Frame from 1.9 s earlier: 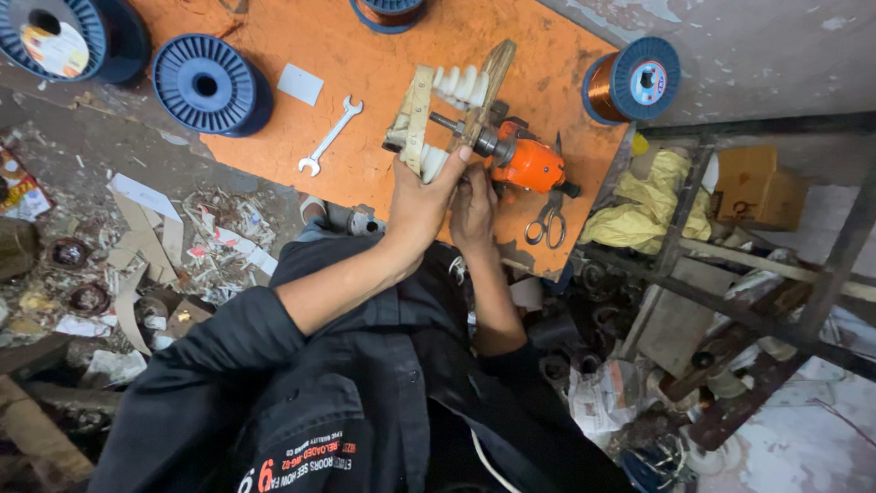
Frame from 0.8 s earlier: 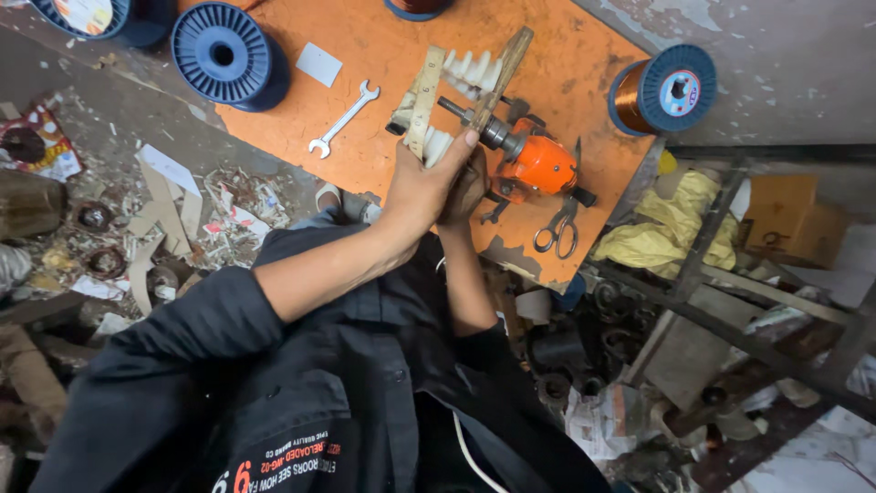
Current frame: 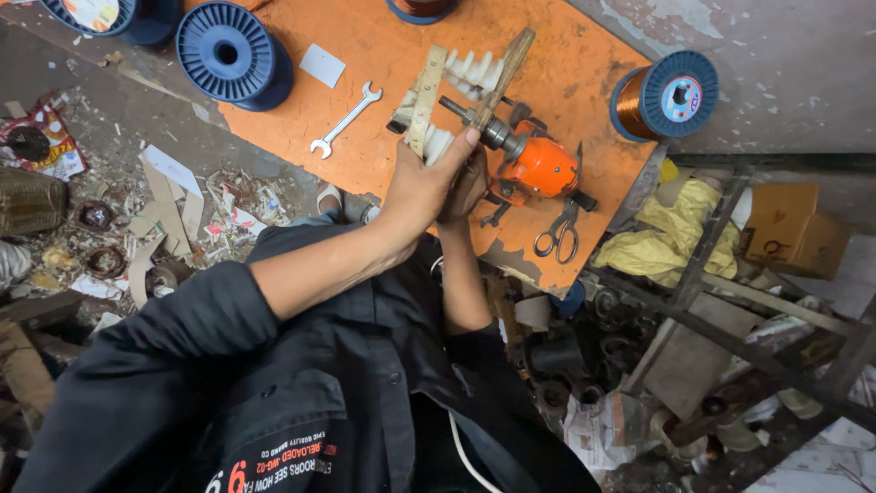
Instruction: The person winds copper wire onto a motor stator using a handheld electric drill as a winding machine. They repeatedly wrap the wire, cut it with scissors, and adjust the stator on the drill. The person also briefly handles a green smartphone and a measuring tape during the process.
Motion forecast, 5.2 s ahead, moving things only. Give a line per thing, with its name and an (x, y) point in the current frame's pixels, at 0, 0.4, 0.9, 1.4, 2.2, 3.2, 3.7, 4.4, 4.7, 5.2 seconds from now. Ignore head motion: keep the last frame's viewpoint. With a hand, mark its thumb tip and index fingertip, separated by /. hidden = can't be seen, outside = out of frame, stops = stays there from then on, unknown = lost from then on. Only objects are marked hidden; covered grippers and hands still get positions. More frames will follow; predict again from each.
wooden coil former with white stepped cones: (468, 107) (467, 104) (465, 104) (471, 101) (470, 100) (473, 106) (470, 103) (475, 104) (470, 135) (460, 156)
cream measuring tape: (427, 96) (424, 96) (427, 94) (440, 95) (433, 90) (423, 95) (424, 93) (439, 93) (436, 114) (435, 136)
small steel wrench: hidden (457, 183) (451, 206) (442, 237) (491, 156) (461, 193) (457, 186) (458, 219) hidden hidden
left hand: (472, 133)/(466, 151) (470, 131)/(465, 145) (469, 141)/(451, 142) (479, 144)/(445, 117) (474, 139)/(442, 125) (468, 133)/(457, 137) (467, 136)/(446, 128) (493, 155)/(455, 129) (480, 176)/(423, 114) (469, 204)/(430, 133)
right hand: (463, 154)/(462, 131) (472, 140)/(467, 124) (456, 187)/(468, 176) (431, 231)/(442, 214) (521, 137)/(526, 133) (459, 204)/(470, 192) (452, 212)/(463, 189) (441, 208)/(470, 188) (457, 211)/(467, 191) (473, 216)/(479, 206)

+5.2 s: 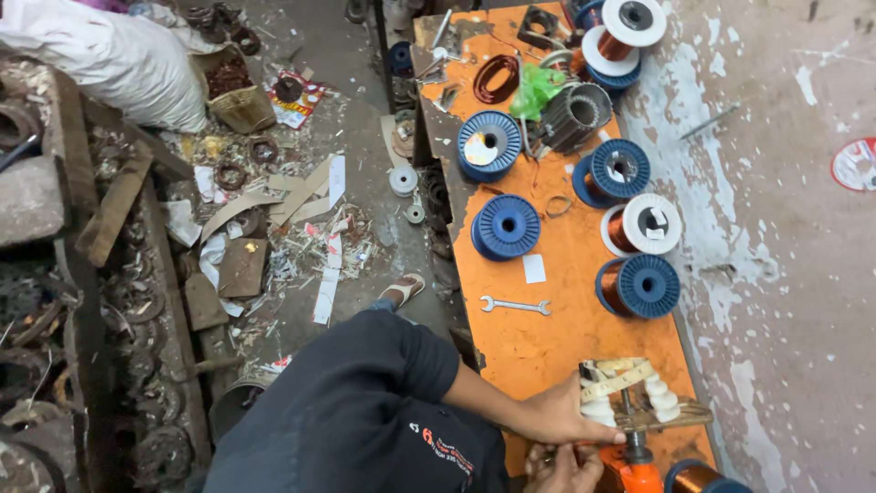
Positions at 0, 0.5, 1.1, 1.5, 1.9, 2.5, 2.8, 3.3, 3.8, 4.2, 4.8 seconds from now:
wooden coil former with white stepped cones: (631, 407) (629, 397) (636, 392) (638, 401) (644, 401) (641, 384) (656, 402) (657, 429) (662, 451) stops
cream measuring tape: (617, 379) (615, 375) (617, 366) (620, 378) (625, 379) (622, 358) (630, 375) (606, 403) outside outside (627, 442)
small steel wrench: hidden hidden (561, 463) (562, 470) (568, 467) (586, 475) hidden hidden hidden hidden hidden
left hand: (619, 440)/(601, 371) (626, 437)/(573, 383) (629, 427)/(583, 383) (636, 436)/(587, 379) (635, 440)/(582, 384) (626, 428)/(622, 393) (629, 427)/(617, 384) (611, 395)/(618, 389) (619, 414)/(624, 406) (622, 418)/(627, 410) (648, 415)/(666, 398)
right hand: (569, 441)/(576, 439) (574, 441)/(578, 440) (618, 445)/(620, 443) (628, 450)/(628, 449) (653, 445)/(652, 444) outside (576, 429)/(594, 426) (526, 432)/(534, 415) outside outside (575, 468)/(569, 453)

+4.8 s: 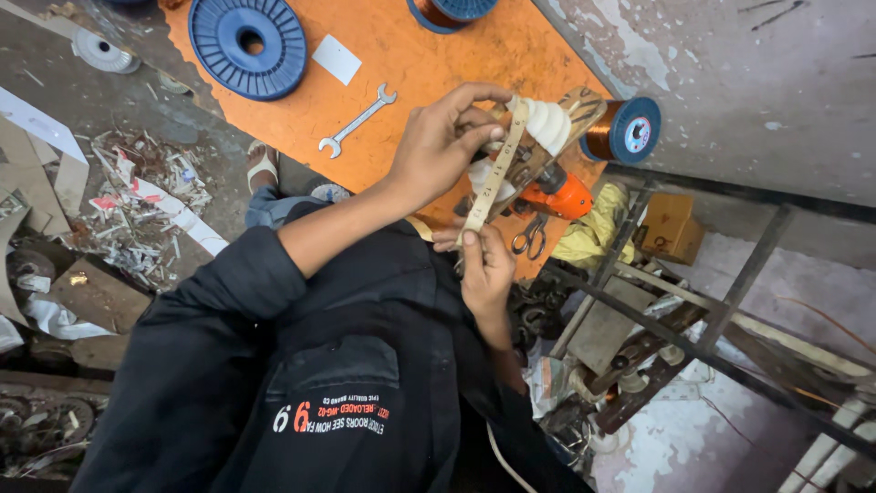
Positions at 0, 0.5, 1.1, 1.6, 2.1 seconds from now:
wooden coil former with white stepped cones: (531, 151) (530, 151) (539, 148) (505, 145) (505, 145)
cream measuring tape: (497, 171) (490, 165) (468, 179) (415, 212) (399, 114)
left hand: (498, 131)/(504, 95) (501, 117)/(502, 83) (513, 80)/(515, 51) (419, 158)/(390, 155) (427, 160)/(443, 95)
right hand: (471, 230)/(460, 219) (459, 226)/(451, 214) (439, 231)/(430, 221) (421, 233)/(413, 221) (422, 140)/(440, 129)

